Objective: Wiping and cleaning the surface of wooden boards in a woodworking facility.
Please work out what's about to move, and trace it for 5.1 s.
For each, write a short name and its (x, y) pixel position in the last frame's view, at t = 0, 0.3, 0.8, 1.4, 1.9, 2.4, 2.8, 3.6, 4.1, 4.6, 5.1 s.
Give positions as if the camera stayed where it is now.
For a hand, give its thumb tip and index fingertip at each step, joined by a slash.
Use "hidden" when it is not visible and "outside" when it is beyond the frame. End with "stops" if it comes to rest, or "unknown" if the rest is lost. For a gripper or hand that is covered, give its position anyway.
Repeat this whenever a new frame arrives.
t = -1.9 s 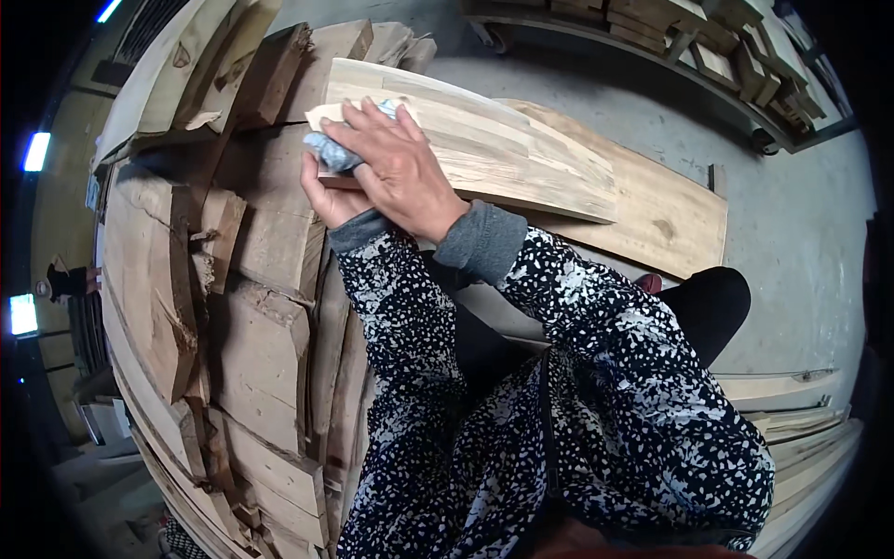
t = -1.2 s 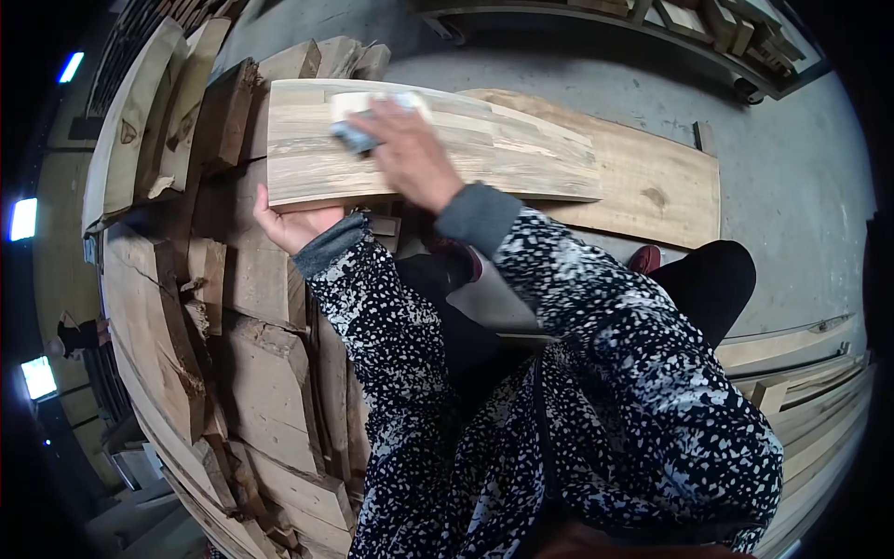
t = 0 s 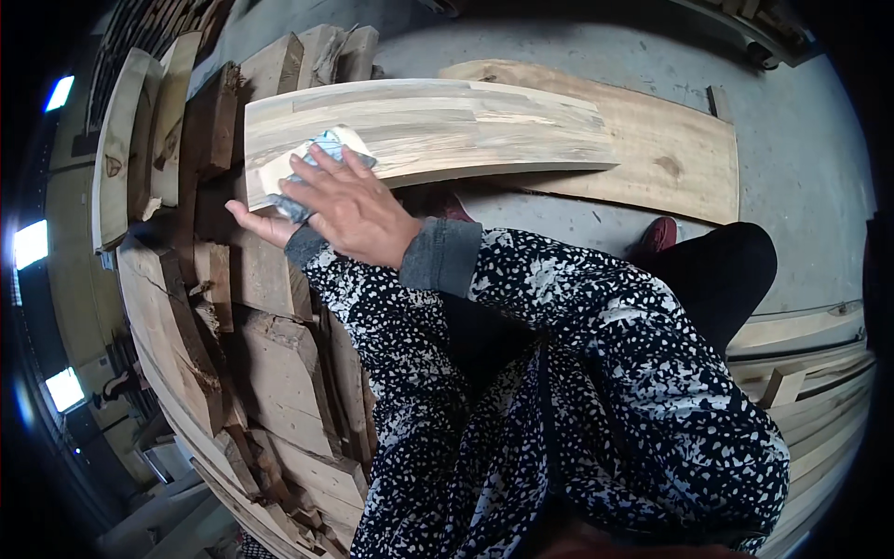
pale laminated wooden board: (426, 133) (415, 134) (424, 135) (463, 110) (421, 130) (422, 127) (411, 126) (441, 130) (441, 118) (407, 126) (400, 128)
blue-gray and cream wiping cloth: (314, 168) (581, 152) (476, 117) (404, 90) (491, 88) (594, 139) (412, 128) (291, 146) (379, 136) (512, 73) (437, 86)
left hand: (225, 203)/(253, 162) (217, 206)/(248, 159) (238, 181)/(246, 164) (239, 177)/(242, 163) (235, 179)/(237, 165) (237, 172)/(239, 159) (240, 175)/(246, 161) (223, 212)/(242, 178) (229, 197)/(253, 166) (238, 195)/(258, 162) (230, 199)/(249, 165)
right hand: (326, 211)/(301, 174) (562, 160)/(567, 144) (481, 143)/(481, 115) (399, 116)/(395, 85) (485, 106)/(489, 87) (584, 144)/(589, 145) (430, 160)/(426, 124) (311, 186)/(283, 160) (387, 173)/(371, 138) (497, 80)/(501, 78) (452, 113)/(447, 86)

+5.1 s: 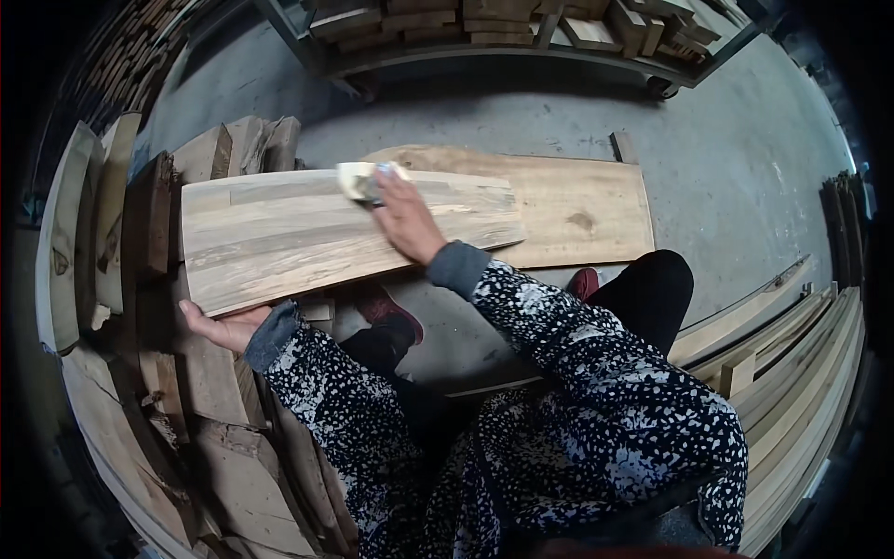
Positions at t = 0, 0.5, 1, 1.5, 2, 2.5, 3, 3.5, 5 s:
pale laminated wooden board: (335, 231) (346, 230) (328, 226) (343, 228) (397, 196) (536, 131) (485, 142) (407, 235) (387, 207)
blue-gray and cream wiping cloth: (366, 182) (367, 170) (482, 190) (377, 237) (535, 159) (611, 169) (596, 180) (514, 249) (571, 201)
left hand: (179, 307)/(193, 269) (183, 303)/(194, 270) (180, 299)/(192, 260) (180, 303)/(193, 265) (188, 264)/(214, 198) (302, 101)/(398, 9) (244, 96)/(306, 62) (196, 220)/(257, 182) (183, 273)/(187, 238)
right hand: (381, 209)/(375, 181) (384, 192)/(383, 168) (477, 202)/(481, 196) (399, 275)/(375, 248) (534, 183)/(530, 174) (580, 197)/(594, 153) (562, 203)/(598, 158) (514, 265)/(528, 233) (565, 203)/(567, 198)

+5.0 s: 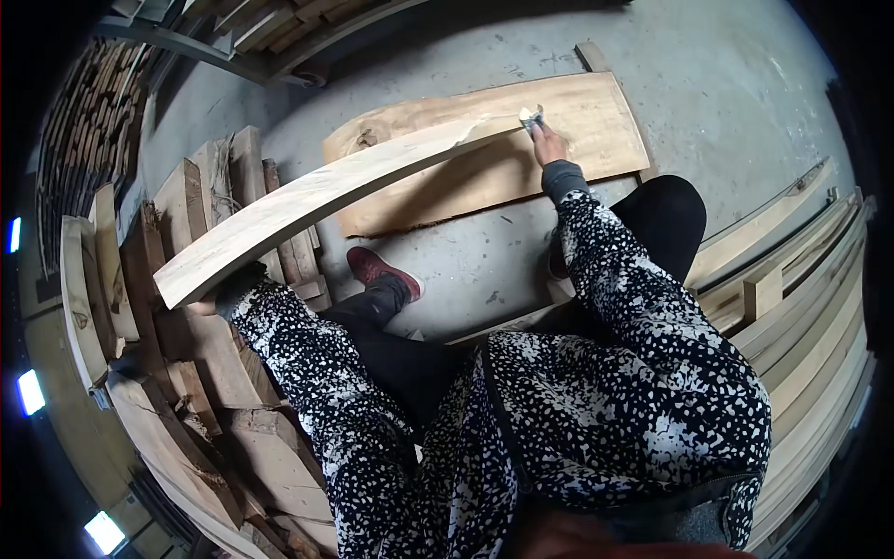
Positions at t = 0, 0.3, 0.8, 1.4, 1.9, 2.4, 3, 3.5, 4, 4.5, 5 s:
pale laminated wooden board: (342, 179) (327, 191) (307, 186) (316, 236) (272, 272) (289, 256) (315, 247) (319, 251) (327, 245) (334, 240) (341, 236)
blue-gray and cream wiping cloth: (532, 122) (400, 148) (474, 124) (398, 222) (413, 230) (206, 337) (389, 203) (314, 188) (260, 282) (497, 166) (379, 206)
left hand: (179, 292)/(178, 263) (171, 301)/(169, 267) (183, 285)/(187, 247) (180, 273)/(197, 230) (186, 280)/(191, 236) (193, 297)/(198, 261) (183, 278)/(198, 249) (182, 283)/(200, 252) unknown
right hand: (525, 125)/(530, 120) (378, 173)/(374, 140) (474, 145)/(472, 116) (403, 249)/(378, 219) (427, 248)/(397, 226) (256, 357)/(211, 316) (408, 229)/(406, 219) (343, 203)/(326, 183) (281, 301)/(263, 278) (492, 179)/(498, 176) (400, 230)/(384, 207)

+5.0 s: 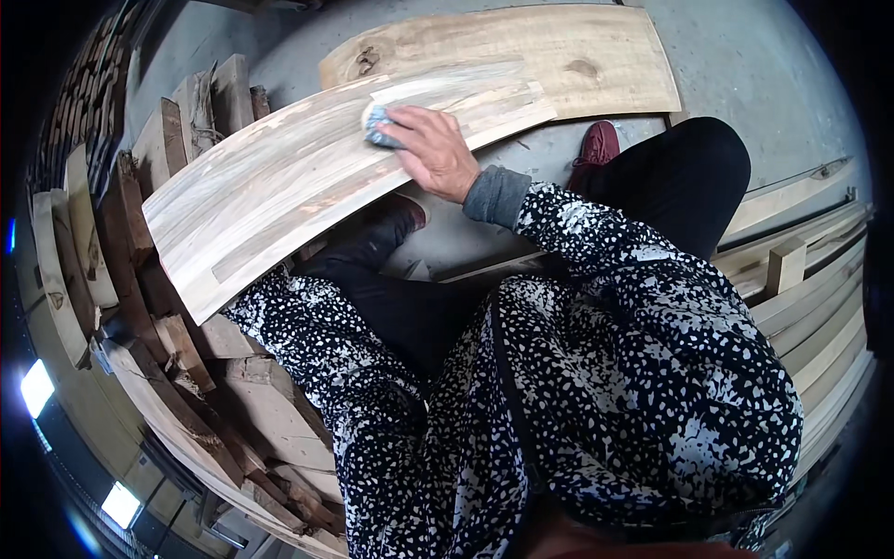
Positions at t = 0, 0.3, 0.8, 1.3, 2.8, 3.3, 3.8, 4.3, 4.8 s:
pale laminated wooden board: (335, 161) (332, 166) (357, 171) (382, 122) (392, 118) (364, 129) (378, 120) (406, 124) (397, 123)
blue-gray and cream wiping cloth: (380, 123) (517, 85) (531, 132) (581, 88) (483, 29) (352, 68) (482, 41) (632, 66) (630, 58)
left hand: (193, 226)/(216, 196) (185, 261)/(205, 230) (209, 280)/(210, 259) (221, 190)/(224, 170) (223, 153)/(232, 169) (212, 157)/(224, 171) (236, 161)/(224, 160) (230, 196)/(200, 188) (223, 198)/(198, 190)
right hand: (404, 151)/(386, 124) (520, 101)/(515, 90) (541, 102)/(530, 107) (558, 97)/(573, 89) (495, 46)/(491, 36) (364, 93)/(353, 73) (486, 62)/(491, 40) (624, 75)/(613, 76) (622, 68)/(619, 64)

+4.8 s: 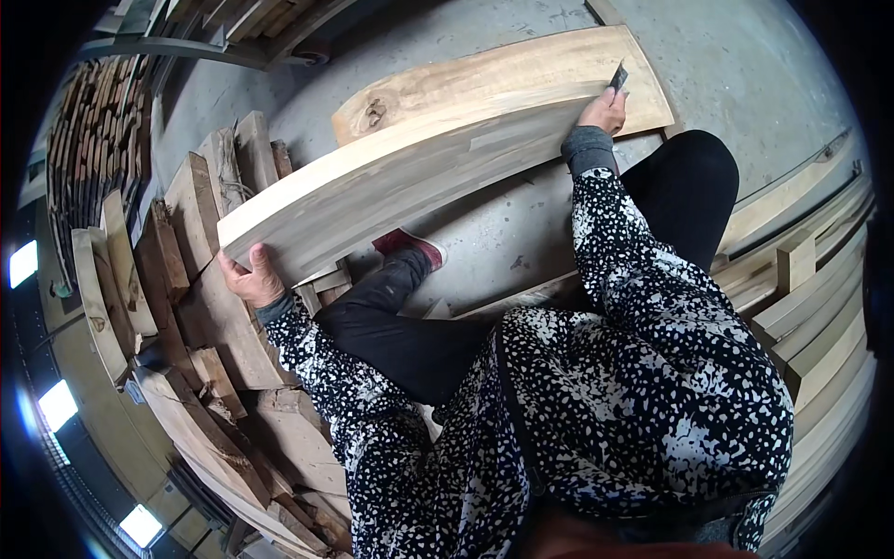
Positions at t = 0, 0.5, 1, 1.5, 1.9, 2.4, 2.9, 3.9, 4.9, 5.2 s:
pale laminated wooden board: (405, 170) (427, 162) (403, 174) (396, 176) (410, 161) (404, 167) (403, 162) (396, 156) (388, 165) (392, 162)
blue-gray and cream wiping cloth: (617, 78) (240, 241) (570, 81) (434, 104) (578, 69) (566, 74) (443, 98) (301, 208) (412, 106) (506, 82)
left hand: (256, 242)/(232, 234) (250, 242)/(233, 234) (252, 227)/(238, 222) (250, 225)/(238, 224) (247, 244)/(233, 236) (239, 244)/(226, 232) (232, 223)/(232, 217) (243, 208)/(266, 204) (234, 235)/(252, 219) (226, 236)/(246, 218)
right hand: (611, 90)/(609, 86) (262, 260)/(242, 246) (569, 86)/(572, 84) (464, 104)/(451, 100) (574, 82)/(572, 85) (585, 85)/(581, 86) (468, 108)/(455, 97) (321, 214)/(296, 208) (429, 122)/(421, 106) (499, 97)/(508, 83)

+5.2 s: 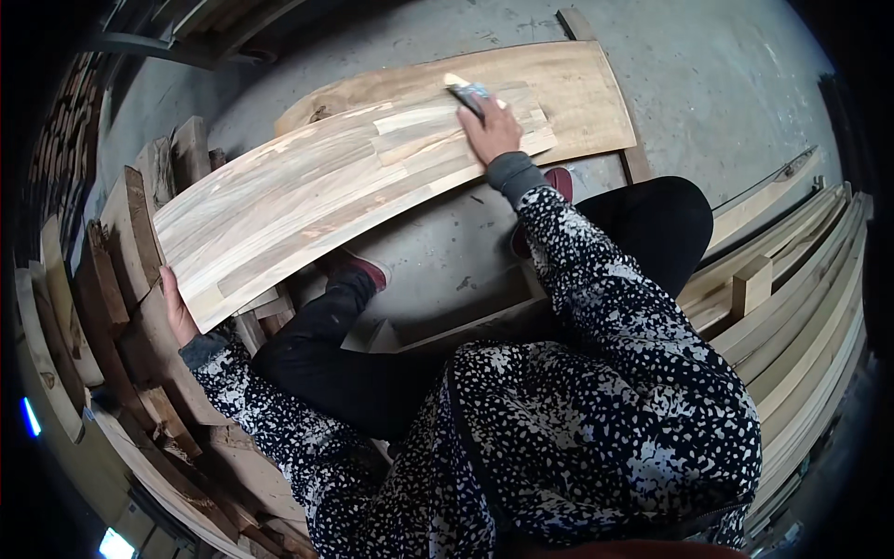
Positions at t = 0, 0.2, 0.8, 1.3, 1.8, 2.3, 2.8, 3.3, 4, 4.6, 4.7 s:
pale laminated wooden board: (338, 182) (342, 182) (342, 181) (343, 180) (346, 167) (344, 171) (326, 181) (299, 191) (329, 189) (351, 187) (354, 183)
blue-gray and cream wiping cloth: (469, 95) (352, 145) (473, 89) (477, 96) (553, 118) (281, 241) (423, 134) (419, 103) (412, 88) (422, 98) (503, 81)
left hand: (162, 269)/(182, 246) (162, 264)/(182, 242) (157, 268)/(177, 246) (177, 258)/(191, 234) (180, 252)/(191, 226) (175, 250)/(188, 226) (169, 252)/(186, 232) (162, 248)/(189, 218) (172, 253)/(196, 234) (162, 262)/(174, 249) (163, 260)/(175, 248)
right hand: (459, 112)/(471, 95) (360, 174)/(353, 146) (455, 110)/(467, 89) (479, 113)/(487, 94) (539, 127)/(539, 121) (313, 263)/(277, 236) (428, 166)/(427, 139) (432, 117)/(421, 100) (431, 112)/(417, 90) (423, 121)/(416, 98) (490, 94)/(491, 80)

